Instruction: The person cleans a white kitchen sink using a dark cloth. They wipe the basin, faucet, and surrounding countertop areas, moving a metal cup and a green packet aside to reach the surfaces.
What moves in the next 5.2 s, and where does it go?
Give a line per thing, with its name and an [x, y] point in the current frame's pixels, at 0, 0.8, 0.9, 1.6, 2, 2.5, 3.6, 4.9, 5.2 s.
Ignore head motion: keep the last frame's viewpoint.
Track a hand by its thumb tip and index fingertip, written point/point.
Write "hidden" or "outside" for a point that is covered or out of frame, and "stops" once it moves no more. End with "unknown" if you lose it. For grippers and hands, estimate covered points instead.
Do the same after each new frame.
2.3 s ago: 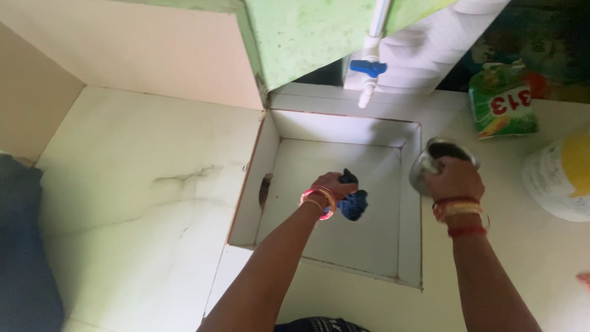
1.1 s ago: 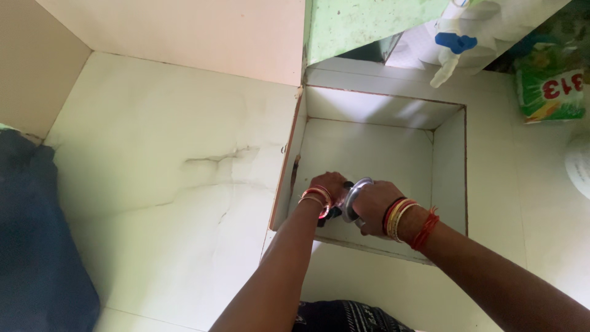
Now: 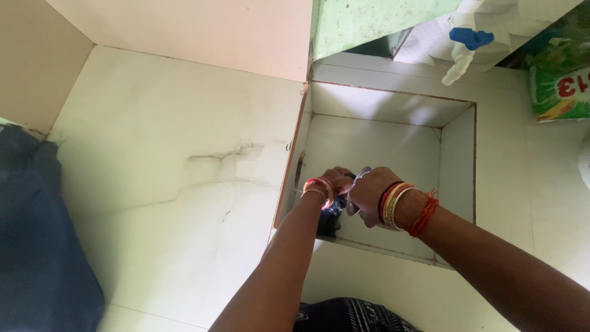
dark blue cloth: [330, 217] [330, 213] [334, 207] [354, 212] [353, 200] [336, 175] [344, 164] [350, 167] [346, 164]
steel cup: [360, 192] [366, 209] [383, 200] [520, 158] [516, 166] stops
left hand: [344, 188]/[353, 178] [359, 183]/[360, 180] [363, 178]/[356, 175] [376, 176]/[366, 169] [376, 163]/[366, 169] [316, 164]/[313, 170] [362, 168]/[349, 178] [362, 177]/[357, 177] [358, 181]/[349, 176]
right hand: [374, 221]/[361, 210] [378, 227]/[378, 213] [386, 228]/[379, 211] [490, 171]/[503, 167] [411, 188]/[460, 142] [353, 168]/[352, 161] [360, 139]/[339, 149] [346, 147]/[343, 141] [340, 148]/[337, 153]

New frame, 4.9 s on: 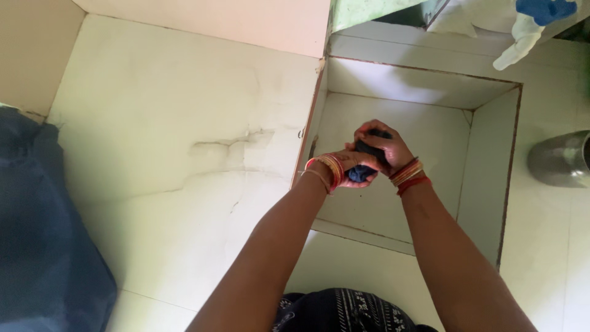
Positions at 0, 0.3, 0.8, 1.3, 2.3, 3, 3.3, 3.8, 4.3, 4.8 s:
dark blue cloth: [367, 157] [362, 149] [365, 154] [368, 159] [458, 140] [418, 156] [422, 151] [392, 164] [358, 136] [321, 169]
left hand: [380, 168]/[374, 166] [374, 168]/[364, 162] [350, 178]/[345, 176] [357, 172]/[354, 145] [387, 174]/[389, 139] [391, 163]/[392, 145] [373, 174]/[370, 136] [354, 166]/[348, 140] [343, 141]/[343, 129] [346, 142]/[346, 130]
right hand: [364, 134]/[361, 127] [356, 131]/[352, 137] [349, 139]/[348, 152] [363, 142]/[366, 139] [480, 140]/[467, 126] [406, 150]/[429, 131] [403, 145]/[426, 128] [376, 175]/[373, 153] [349, 143]/[358, 129] [334, 167]/[329, 155]

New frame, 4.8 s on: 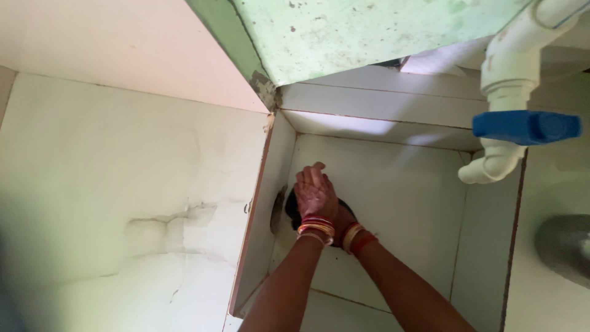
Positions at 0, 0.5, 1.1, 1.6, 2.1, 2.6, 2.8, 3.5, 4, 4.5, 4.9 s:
dark blue cloth: [300, 207] [441, 198] [428, 177] [414, 259] [426, 285] [333, 258] [403, 287] [430, 309] outside outside [567, 315]
left hand: [324, 178]/[323, 164] [356, 201]/[361, 182] [364, 204]/[365, 181] [358, 241]/[366, 210] [348, 252]/[352, 237] [343, 225]/[343, 218] [344, 251]/[351, 248] [394, 264]/[391, 268] [418, 275]/[405, 261] outside/[503, 331] outside/[555, 323]
right hand: [314, 204]/[310, 188] [434, 202]/[446, 187] [419, 176]/[433, 158] [381, 259]/[414, 249] [413, 285]/[423, 282] [358, 265]/[360, 263] [401, 292]/[405, 290] [424, 311]/[436, 307] outside/[388, 328] outside outside/[569, 324]

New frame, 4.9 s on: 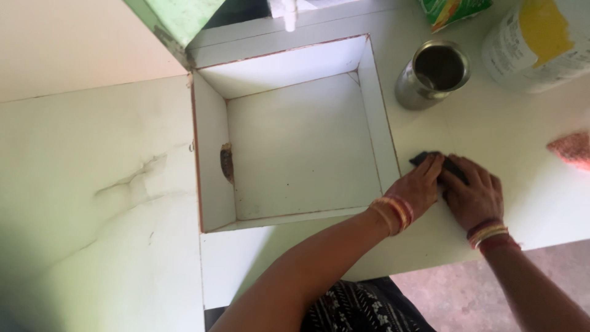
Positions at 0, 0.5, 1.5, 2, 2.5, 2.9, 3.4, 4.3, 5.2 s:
dark blue cloth: [442, 168] [465, 108] [470, 123] [452, 109] [449, 109] [454, 153] [450, 115] [439, 103] [430, 72]
steel cup: [431, 76] [431, 76] [431, 76] [429, 69] [425, 91] [440, 101] [526, 98] [510, 93] [510, 93]
left hand: [437, 195]/[435, 173] [452, 147]/[459, 118] [445, 146]/[453, 121] [438, 101]/[426, 77] [434, 118]/[415, 107] [447, 119]/[427, 110] [480, 146]/[481, 93] [418, 121]/[418, 96] [430, 62]/[411, 8]
right hand: [448, 189]/[442, 170] [474, 123]/[463, 105] [437, 144]/[476, 117] [424, 119]/[442, 109] [428, 119]/[444, 110] [431, 137]/[433, 105] [496, 114]/[514, 115] [424, 113]/[431, 90] [426, 70]/[452, 41]

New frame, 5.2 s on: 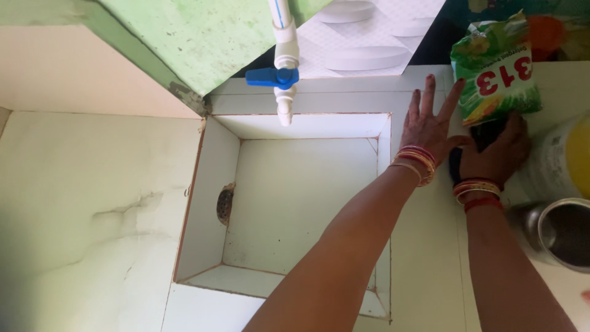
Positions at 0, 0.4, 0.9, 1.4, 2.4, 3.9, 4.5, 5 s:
dark blue cloth: [479, 142] [483, 138] [485, 139] [494, 140] [429, 85] [394, 165] [430, 139] [416, 86]
green 313 detergent packet: [496, 74] [492, 69] [486, 73] [487, 72] [533, 29] [562, 98] [535, 122] [535, 122]
left hand: [475, 142]/[460, 79] [503, 86]/[441, 78] [496, 88]/[442, 91] [491, 93]/[467, 94] [506, 57]/[503, 40] [508, 147]/[540, 115] [482, 149]/[517, 107] [434, 126]/[428, 99]
right hand: [473, 142]/[513, 117] [459, 134]/[507, 118] [458, 129]/[506, 115] [465, 125]/[511, 117] [459, 80]/[450, 65] [407, 178]/[395, 162] [404, 149]/[424, 127] [406, 99]/[420, 74]

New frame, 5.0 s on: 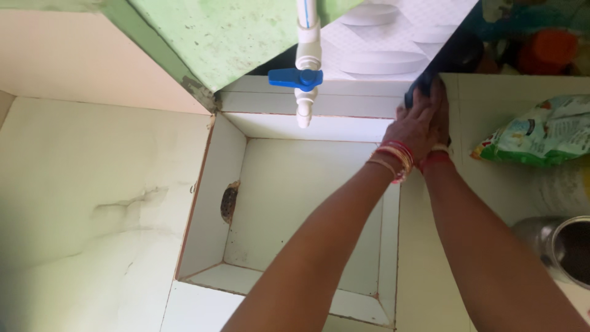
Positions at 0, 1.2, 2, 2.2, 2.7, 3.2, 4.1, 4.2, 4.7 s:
dark blue cloth: [422, 90] [316, 106] [252, 100] [288, 105] [348, 109] [252, 120] [423, 127] [421, 146] [416, 265]
left hand: [439, 132]/[435, 104] [289, 97]/[277, 88] [269, 99]/[269, 93] [316, 105]/[314, 99] [304, 101]/[293, 99] [249, 126]/[252, 139] [362, 153]/[368, 162] [362, 153]/[367, 162] [423, 210]/[414, 215]
right hand: [412, 103]/[428, 79] [327, 114]/[314, 89] [271, 119]/[271, 106] [308, 127]/[310, 109] [359, 117]/[340, 106] [267, 148]/[246, 138] [410, 158]/[409, 156] [403, 173]/[405, 169] [398, 272]/[401, 261]

